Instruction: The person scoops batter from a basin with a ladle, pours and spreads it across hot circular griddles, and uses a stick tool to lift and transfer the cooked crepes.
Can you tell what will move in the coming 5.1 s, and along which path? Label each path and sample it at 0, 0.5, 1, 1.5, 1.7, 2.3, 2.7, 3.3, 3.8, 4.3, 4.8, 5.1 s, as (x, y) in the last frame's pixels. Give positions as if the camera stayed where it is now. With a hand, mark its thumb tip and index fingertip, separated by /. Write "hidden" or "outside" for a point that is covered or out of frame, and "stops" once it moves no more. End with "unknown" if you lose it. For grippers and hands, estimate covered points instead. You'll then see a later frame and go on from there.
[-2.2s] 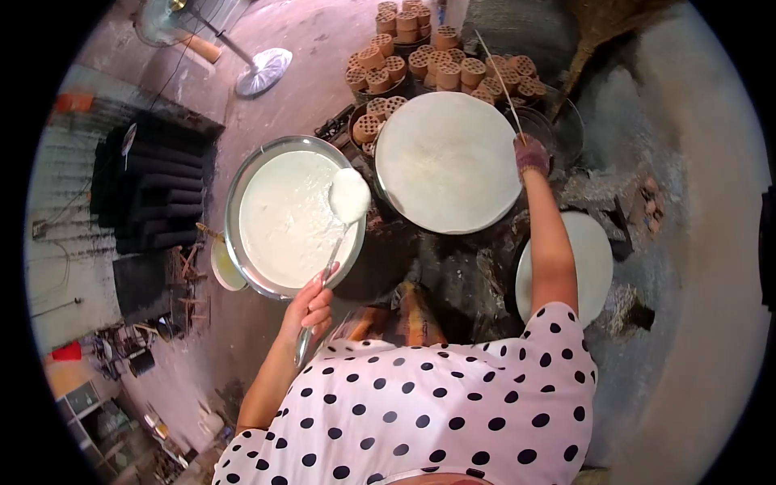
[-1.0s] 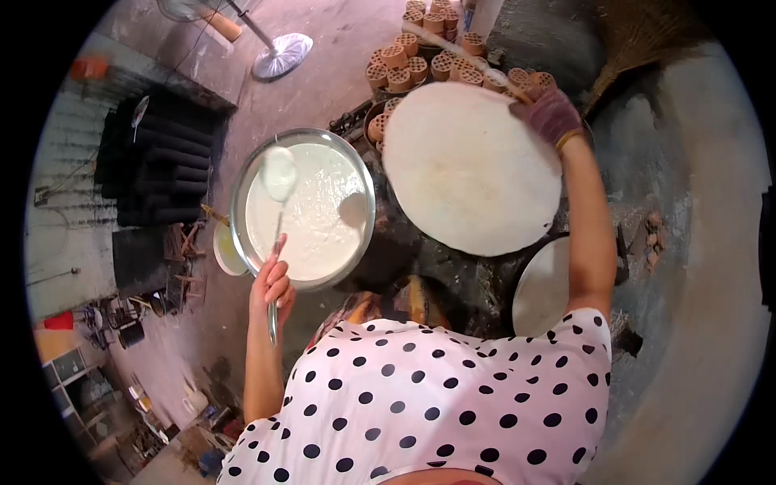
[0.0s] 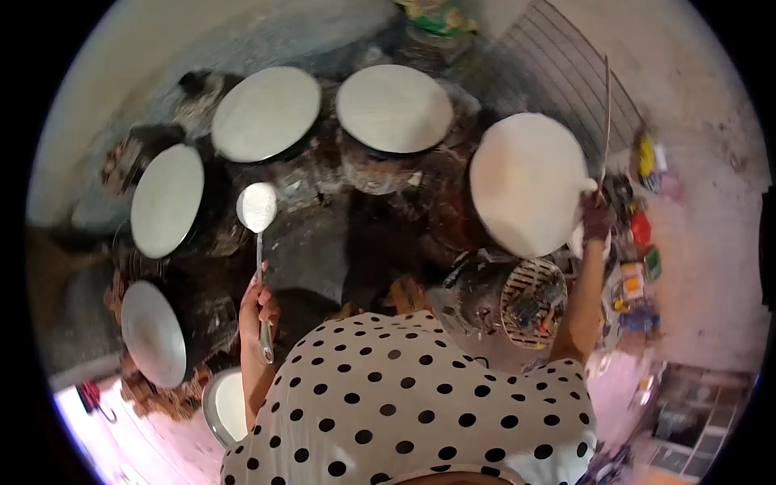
metal ladle: (258, 242) (412, 184) (418, 178) (267, 296) (171, 342) (122, 316) (116, 323) (135, 397) (186, 424) (246, 428) (286, 432) (282, 429)
long flat wooden stick: (606, 131) (590, 187) (579, 196) (361, 160) (251, 212) (137, 279) (135, 277) (133, 309) (130, 298) (127, 306) (136, 333) (140, 334)
thin round white crepe: (529, 184) (601, 212) (592, 204) (592, 204) hidden hidden hidden hidden hidden hidden hidden hidden
left hand: (258, 282)/(264, 266) (401, 217)/(407, 208) (412, 216)/(416, 204) (274, 323)/(275, 306) (188, 367)/(189, 354) (134, 326)/(137, 322) (134, 337)/(126, 331) (155, 398)/(149, 402) (200, 416)/(200, 409) (261, 425)/(268, 416) (298, 424)/(303, 413) (295, 422)/(301, 412)
right hand: (557, 192)/(556, 198) (600, 226)/(599, 233) (582, 231)/(582, 236) (411, 189)/(409, 177) (305, 222)/(296, 209) (160, 263)/(149, 256) (161, 281)/(155, 271) (151, 306)/(149, 301) (149, 296)/(145, 290) (143, 298)/(138, 295) (147, 309)/(143, 304) (148, 309)/(143, 309)

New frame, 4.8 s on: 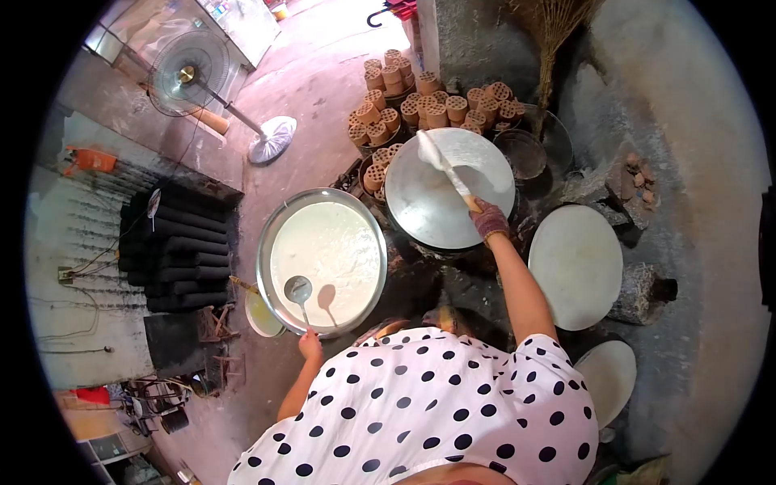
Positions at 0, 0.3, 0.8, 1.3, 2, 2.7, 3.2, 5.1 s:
metal ladle: (302, 306) (305, 303) (304, 314) (312, 321) (309, 308) (286, 304) (284, 291) (337, 258)
long flat wooden stick: (451, 173) (449, 177) (443, 190) (460, 193) (487, 230) (395, 220) (459, 243) (474, 199)
left hand: (308, 325)/(317, 334) (310, 324)/(318, 333) (310, 335)/(320, 344) (319, 343)/(329, 353) (314, 332)/(324, 342) (287, 327)/(294, 337) (286, 315)/(292, 325) (332, 290)/(338, 304)
right hand: (474, 212)/(480, 200) (474, 210)/(476, 195) (483, 213)/(482, 198) (493, 209)/(490, 193) (520, 257)/(519, 240) (395, 256)/(389, 264) (441, 275)/(435, 283) (480, 238)/(486, 229)

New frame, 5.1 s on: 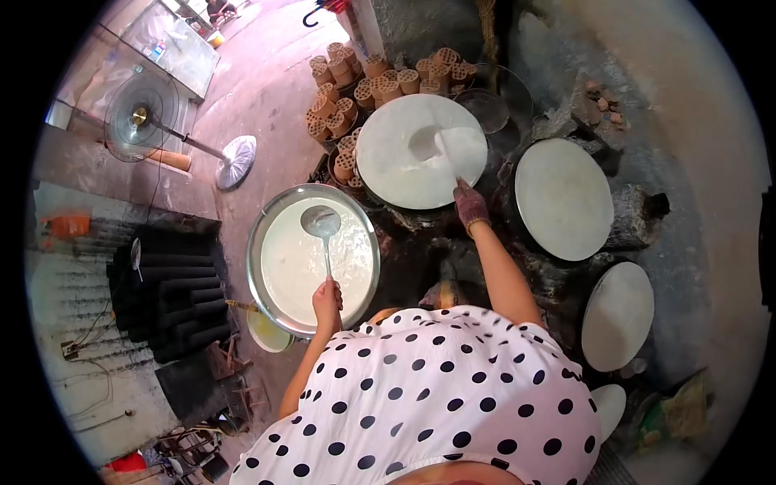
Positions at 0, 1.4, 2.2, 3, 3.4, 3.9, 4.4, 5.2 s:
metal ladle: (325, 242) (370, 237) (365, 187) (334, 273) (362, 208) (392, 170) (368, 222) (476, 222)
long flat wooden stick: (446, 153) (438, 143) (454, 200) (415, 226) (413, 277) (444, 205) (404, 269) (619, 237)
left hand: (327, 277)/(337, 289) (366, 271)/(375, 265) (363, 208)/(376, 202) (329, 295)/(342, 289) (361, 222)/(371, 223) (391, 183)/(398, 188) (358, 244)/(372, 239) (465, 255)/(472, 252)
right hand: (462, 189)/(466, 179) (464, 185)/(464, 175) (456, 229)/(458, 217) (427, 254)/(435, 246) (440, 318)/(444, 307) (467, 260)/(473, 240) (430, 317)/(436, 302) (597, 246)/(591, 255)

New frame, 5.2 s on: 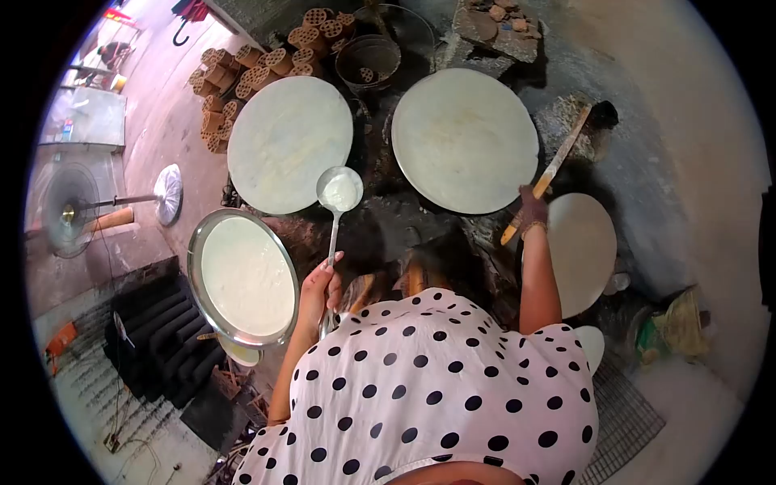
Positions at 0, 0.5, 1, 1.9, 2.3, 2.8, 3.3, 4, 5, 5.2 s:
metal ladle: (335, 222) (327, 213) (292, 221) (321, 240) (379, 277) (454, 421) (436, 450) (256, 364) (224, 316) (144, 347)
long flat wooden stick: (552, 167) (467, 198) (504, 80) (551, 120) (541, 406) outside (485, 475) (308, 351) (253, 336) (185, 341)
thin round white crepe: (464, 141) (464, 141) (461, 137) (467, 145) (478, 353) outside outside stops
left hand: (329, 266)/(342, 255) (322, 254)/(334, 241) (295, 277)/(307, 261) (320, 287)/(331, 271) (352, 295)/(367, 291) (430, 426)/(437, 420) (415, 456)/(420, 452) (258, 372)/(264, 369) (229, 324)/(232, 322) (155, 360)/(156, 350)
right hand: (523, 185)/(521, 194) (433, 203)/(436, 211) (536, 128)/(541, 117) (535, 141)/(551, 133) (486, 406)/(487, 399) outside outside/(468, 484) (334, 389)/(338, 376) (270, 362)/(268, 344) (223, 378)/(213, 357)

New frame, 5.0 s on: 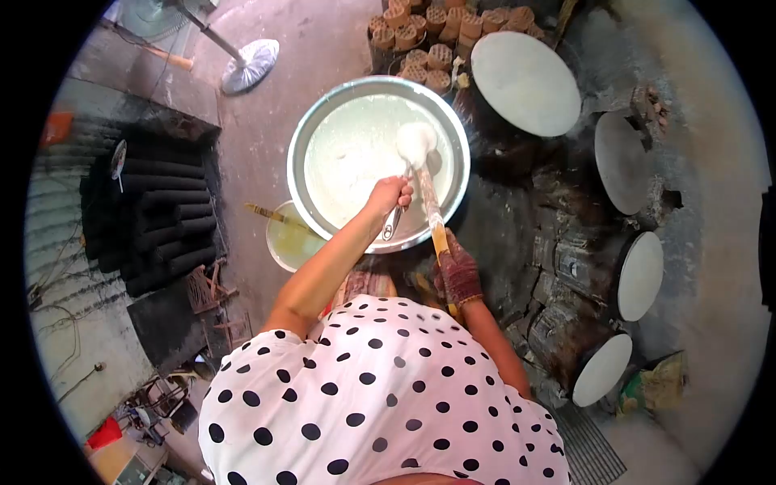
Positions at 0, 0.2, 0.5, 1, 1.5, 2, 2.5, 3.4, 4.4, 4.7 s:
metal ladle: (407, 170) (410, 77) outside (466, 154) (620, 186) (649, 188) (647, 123) (615, 128) (612, 138) (596, 132)
long flat wooden stick: (432, 212) (457, 138) (527, 99) (495, 203) (604, 242) (648, 229) (641, 200) (639, 176) (637, 153) (644, 169)
left hand: (407, 181)/(413, 183) (407, 111)/(423, 103) (307, 54)/(335, 32) (448, 184)/(456, 180) (615, 184)/(617, 189) (646, 191)/(643, 191) (634, 132)/(638, 123) (610, 139)/(608, 140) (607, 161)/(606, 169) (591, 156)/(588, 167)
right hand: (442, 252)/(446, 231) (470, 222)/(478, 186) (530, 213)/(533, 179) (495, 271)/(507, 254) (591, 291)/(599, 284) (636, 263)/(644, 259) (624, 213)/(623, 216) (627, 193)/(624, 194) (634, 182)/(632, 178) (639, 192)/(638, 189)

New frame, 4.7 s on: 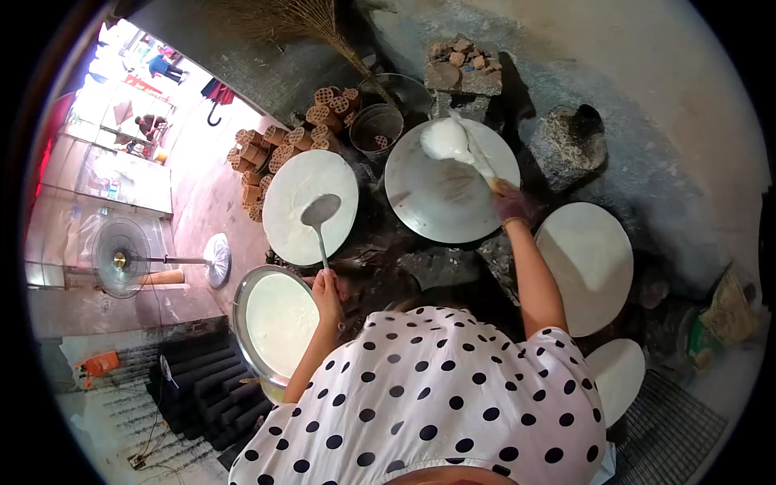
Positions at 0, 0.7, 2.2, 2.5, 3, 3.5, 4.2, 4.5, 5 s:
metal ladle: (321, 240) (339, 309) (344, 331) (343, 319) (327, 327) (325, 321) (346, 290) (345, 276) (354, 279)
long flat wooden stick: (479, 155) (440, 171) (442, 197) (511, 215) (446, 238) (460, 235) (481, 225) (494, 217) (469, 199)
left hand: (327, 271)/(336, 280) (338, 331)/(346, 343) (347, 353)/(354, 363) (341, 344)/(347, 356) (322, 351)/(327, 362) (320, 346)/(326, 357) (341, 322)/(346, 333) (343, 308)/(351, 318) (350, 311)/(359, 300)
right hand: (490, 191)/(495, 182) (475, 198)/(476, 184) (486, 215)/(482, 199) (502, 244)/(505, 231) (427, 259)/(426, 265) (457, 272)/(454, 281) (482, 255)/(482, 262) (500, 258)/(495, 266) (471, 239)/(480, 228)

